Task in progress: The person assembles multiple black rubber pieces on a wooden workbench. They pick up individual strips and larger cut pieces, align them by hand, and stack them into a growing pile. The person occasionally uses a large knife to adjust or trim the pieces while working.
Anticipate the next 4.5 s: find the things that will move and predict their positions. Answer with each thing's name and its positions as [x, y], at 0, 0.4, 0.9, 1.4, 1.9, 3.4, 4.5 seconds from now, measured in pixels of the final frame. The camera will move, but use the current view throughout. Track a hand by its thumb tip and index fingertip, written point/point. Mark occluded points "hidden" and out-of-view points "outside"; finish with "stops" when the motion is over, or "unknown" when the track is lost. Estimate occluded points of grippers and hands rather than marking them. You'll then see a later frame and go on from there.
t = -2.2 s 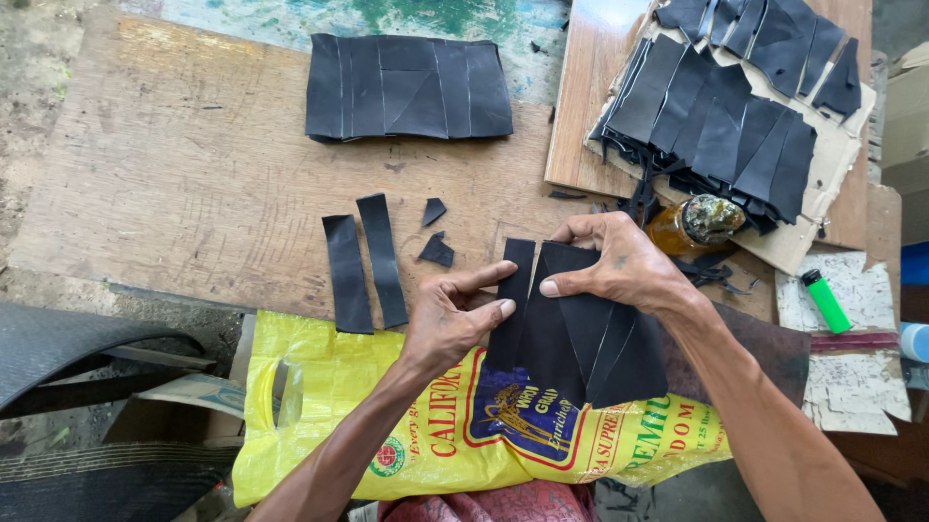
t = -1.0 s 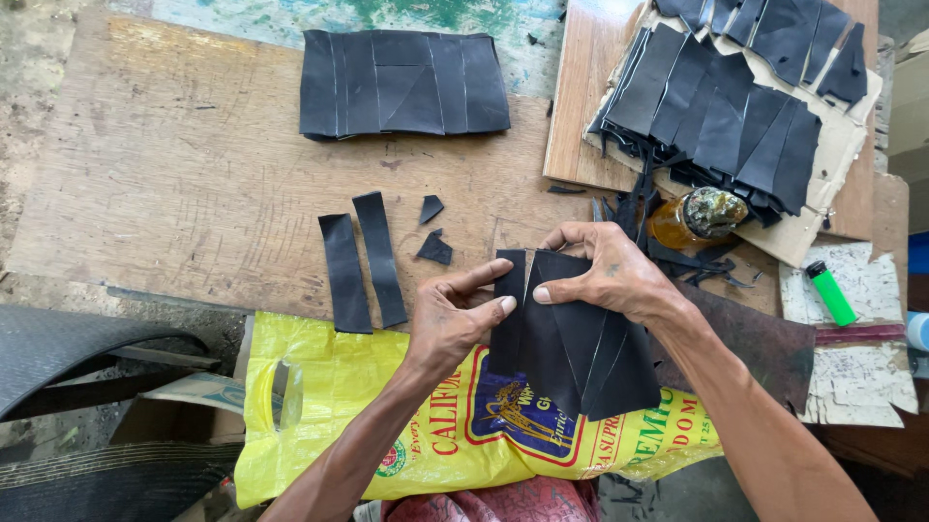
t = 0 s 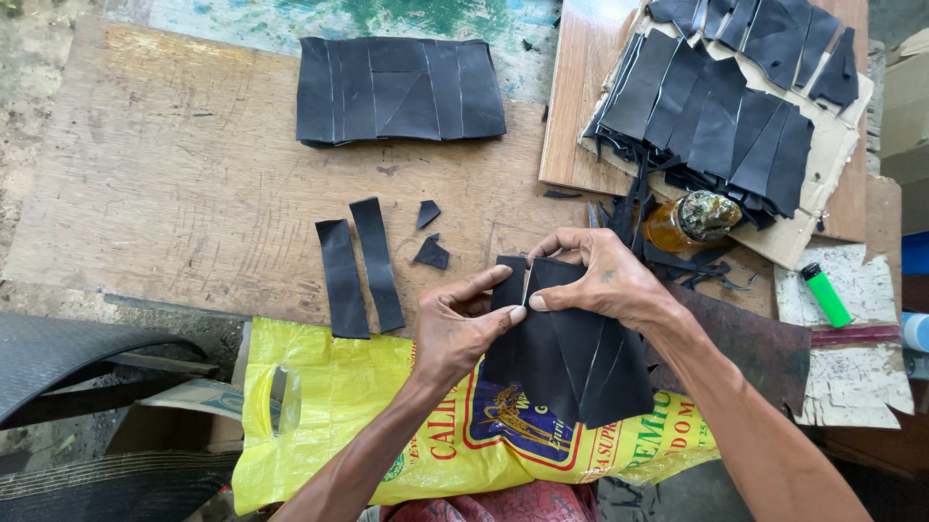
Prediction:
black rubber patchwork panel: [584, 342] [576, 340] [577, 345] [591, 350] [583, 351] [579, 358] [556, 347]
black rubber strip: [504, 312] [502, 308] [499, 315] [507, 327] [506, 331] [505, 344] [489, 335]
left hand: [521, 313]/[508, 268] [509, 302]/[494, 263] [509, 301]/[504, 262] [507, 301]/[508, 267] [512, 304]/[507, 271] [510, 302]/[500, 273] [503, 298]/[493, 272]
right hand: [537, 303]/[532, 266] [534, 294]/[533, 256] [531, 295]/[530, 253] [537, 303]/[535, 270] [533, 303]/[533, 271] [532, 300]/[531, 270] [517, 290]/[526, 286]

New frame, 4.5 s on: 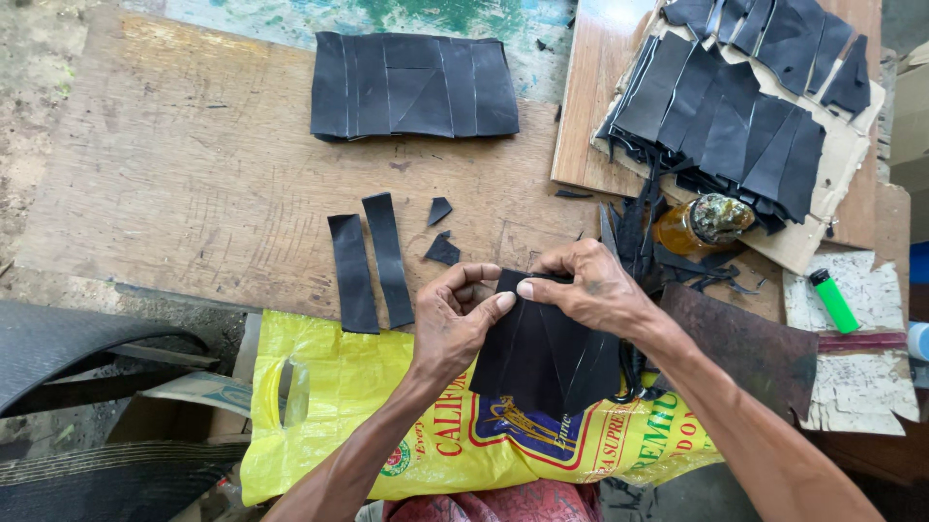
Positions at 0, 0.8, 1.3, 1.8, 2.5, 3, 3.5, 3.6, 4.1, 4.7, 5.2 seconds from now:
black rubber patchwork panel: [562, 347] [544, 356] [516, 299] [540, 297] [549, 285] [539, 304] [549, 304] [537, 301] [549, 309] [581, 298] [583, 282]
black rubber strip: [495, 334] [491, 334] [459, 312] [470, 308] [479, 291] [483, 305] [478, 313] [473, 314] [483, 323] [523, 298] [516, 285]
black rubber strip: [388, 260] [388, 260] [388, 260] [386, 255] [432, 300] [442, 310] [443, 321] [439, 319] [446, 330] [422, 297] [485, 307]
left hand: [509, 297]/[500, 271] [508, 338]/[500, 282] [470, 294]/[455, 258] [389, 221]/[354, 181] [441, 305]/[427, 250] [454, 339]/[435, 253] [454, 346]/[431, 267] [450, 342]/[428, 278] [448, 368]/[432, 300] [427, 329]/[398, 268] [485, 340]/[469, 271]
right hand: [523, 290]/[532, 285] [512, 320]/[509, 304] [522, 412]/[524, 390] [511, 338]/[488, 335] [497, 334]/[498, 322] [500, 350]/[519, 314] [490, 360]/[507, 330] [488, 361]/[505, 332] [499, 373]/[511, 349] [534, 350]/[564, 312] [528, 331]/[556, 299]

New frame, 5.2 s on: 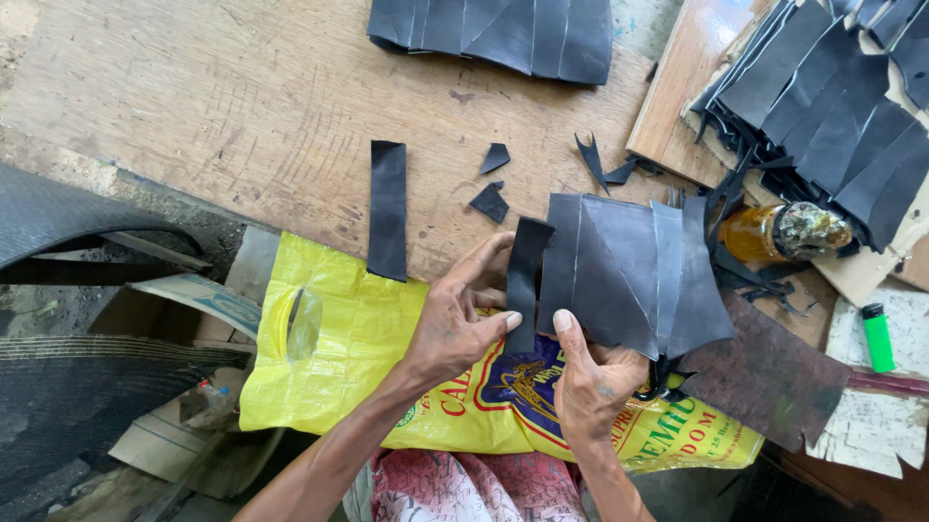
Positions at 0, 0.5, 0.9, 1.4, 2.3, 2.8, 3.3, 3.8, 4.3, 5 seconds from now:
black rubber patchwork panel: [636, 276] [658, 270] [657, 270] [653, 269] [620, 259] [635, 277] [630, 277] [616, 274] stops
black rubber strip: [559, 262] [582, 257] [577, 258] [574, 259] [565, 257] [572, 262] [568, 263] [564, 265] [567, 257] [559, 261]
black rubber strip: [524, 284] [493, 272] [540, 265] [541, 269] [537, 262] [533, 265] [534, 268] [533, 267] [525, 261] [524, 264]
left hand: [514, 318]/[510, 237] [491, 302]/[491, 232] [533, 320]/[544, 251] [532, 322]/[545, 254] [530, 300]/[540, 247] [529, 312]/[535, 227] [524, 301]/[534, 233] [523, 285]/[534, 235] [527, 296]/[524, 225] [525, 299]/[523, 227]
right hand: [562, 316]/[600, 287] [585, 309]/[621, 282] [581, 310]/[622, 280] [579, 314]/[616, 283] [604, 312]/[595, 285] [587, 301]/[630, 279] [584, 300]/[612, 281] [595, 307]/[633, 279] [556, 315]/[603, 276] [556, 314]/[589, 283]

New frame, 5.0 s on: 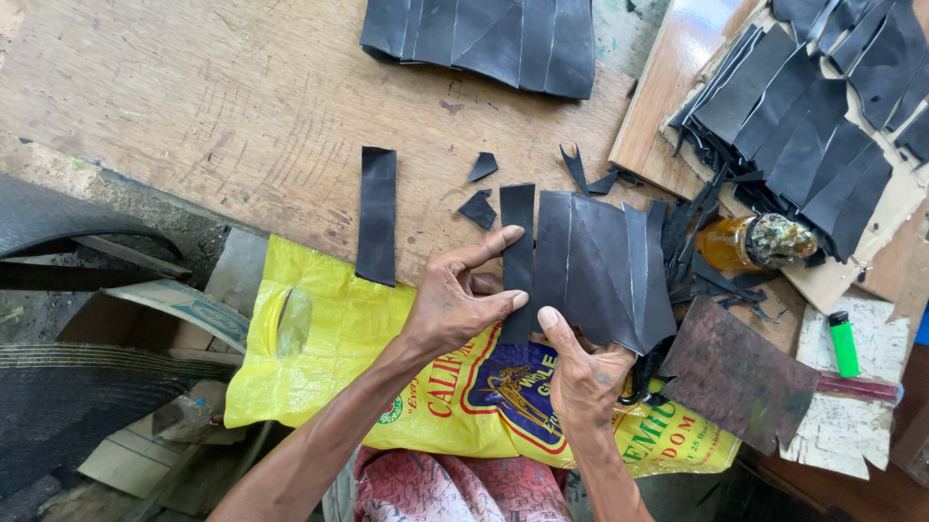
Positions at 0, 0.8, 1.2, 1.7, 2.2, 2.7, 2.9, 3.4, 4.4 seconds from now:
black rubber patchwork panel: [604, 271] [597, 266] [591, 263] [571, 254] [601, 279] [592, 280] [589, 280] [582, 281] [582, 289]
black rubber strip: [552, 261] [540, 256] [539, 254] [523, 247] [548, 263] [547, 263] [547, 263] [541, 262] [539, 269]
black rubber strip: [517, 264] [507, 258] [508, 258] [490, 242] [510, 255] [510, 257] stops
left hand: [518, 298]/[517, 227] [500, 269]/[508, 225] [472, 232]/[505, 235] [501, 278]/[497, 221] [506, 278]/[513, 230] [507, 275]/[518, 229] [509, 277]/[518, 229] [510, 274]/[516, 228] [514, 269]/[519, 225]
right hand: [548, 313]/[580, 283] [540, 305]/[568, 274] [556, 312]/[571, 283] [537, 357]/[540, 329] [564, 258]/[569, 209] [566, 254]/[562, 210] [565, 252]/[566, 213] [559, 253]/[564, 218] [556, 258]/[561, 223]

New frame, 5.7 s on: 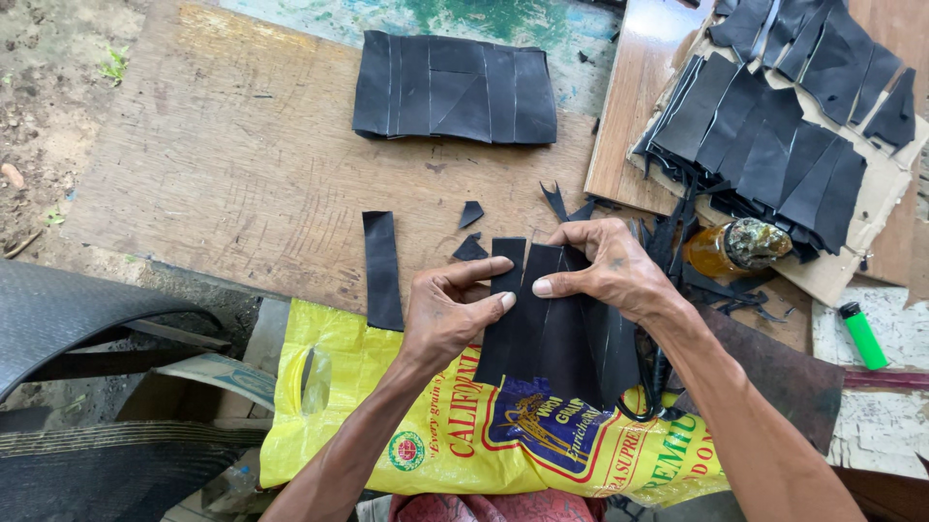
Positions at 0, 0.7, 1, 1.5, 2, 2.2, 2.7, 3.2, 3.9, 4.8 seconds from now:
black rubber patchwork panel: [573, 326] [570, 329] [573, 331] [572, 332] [569, 333] [569, 335] [565, 336] [563, 340] [560, 343] [560, 347]
black rubber strip: [528, 312] [524, 315] [528, 318] [532, 321] [530, 325] [530, 329] [529, 329] [528, 333] [528, 338] [526, 343]
black rubber strip: [499, 310] [496, 314] [500, 318] [501, 320] [501, 324] [501, 328] [500, 329] [499, 331] [499, 339] [501, 344]
left hand: [511, 300]/[508, 264] [508, 294]/[503, 257] [509, 297]/[505, 263] [510, 290]/[508, 259] [509, 292]/[509, 254] [508, 283]/[505, 251] [509, 284]/[505, 252] [512, 286]/[508, 255] [510, 275]/[501, 262] [511, 296]/[495, 258]

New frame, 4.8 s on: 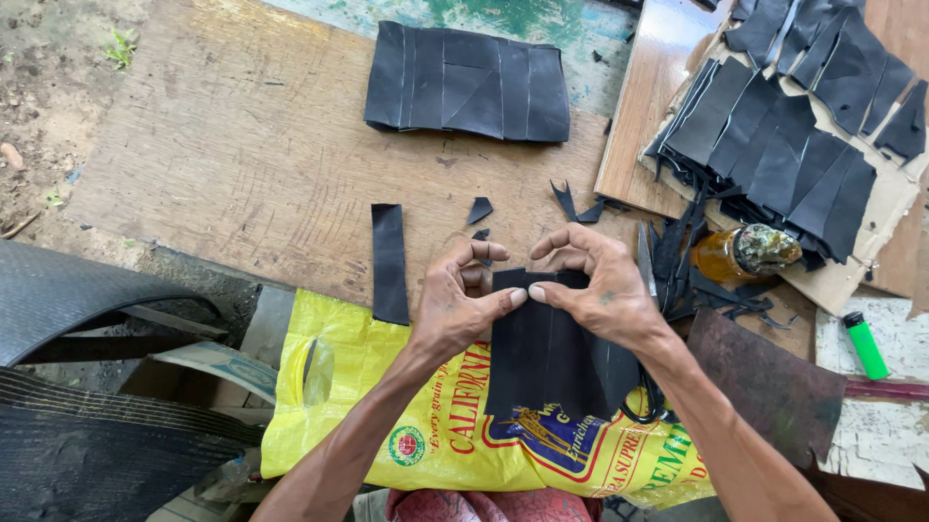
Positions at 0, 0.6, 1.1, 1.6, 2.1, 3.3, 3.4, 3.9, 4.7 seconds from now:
black rubber patchwork panel: [566, 348] [555, 307] [582, 296] [575, 295] [581, 316] [582, 284] stops
black rubber strip: [533, 344] [510, 298] [523, 291] [518, 288] [525, 317] [559, 277] stops
black rubber strip: [507, 344] [486, 294] [495, 288] [494, 286] [499, 325] [528, 283] [526, 285] stops
black rubber strip: [389, 264] [389, 264] [389, 264] [389, 264] [405, 266] [486, 286] stops
left hand: [519, 296]/[504, 257] [512, 263]/[495, 223] [485, 307]/[479, 294] [487, 304]/[470, 303] [402, 242]/[374, 214] [490, 334]/[484, 250] [490, 334]/[485, 245] [483, 344]/[485, 251] [483, 343]/[486, 249]
right hand: [533, 293]/[537, 258] [540, 249]/[561, 203] [501, 294]/[522, 239] [506, 430]/[492, 400] [533, 356]/[520, 340] [554, 335]/[552, 312] [553, 339]/[559, 301] [553, 335]/[549, 315] [553, 347]/[556, 319]

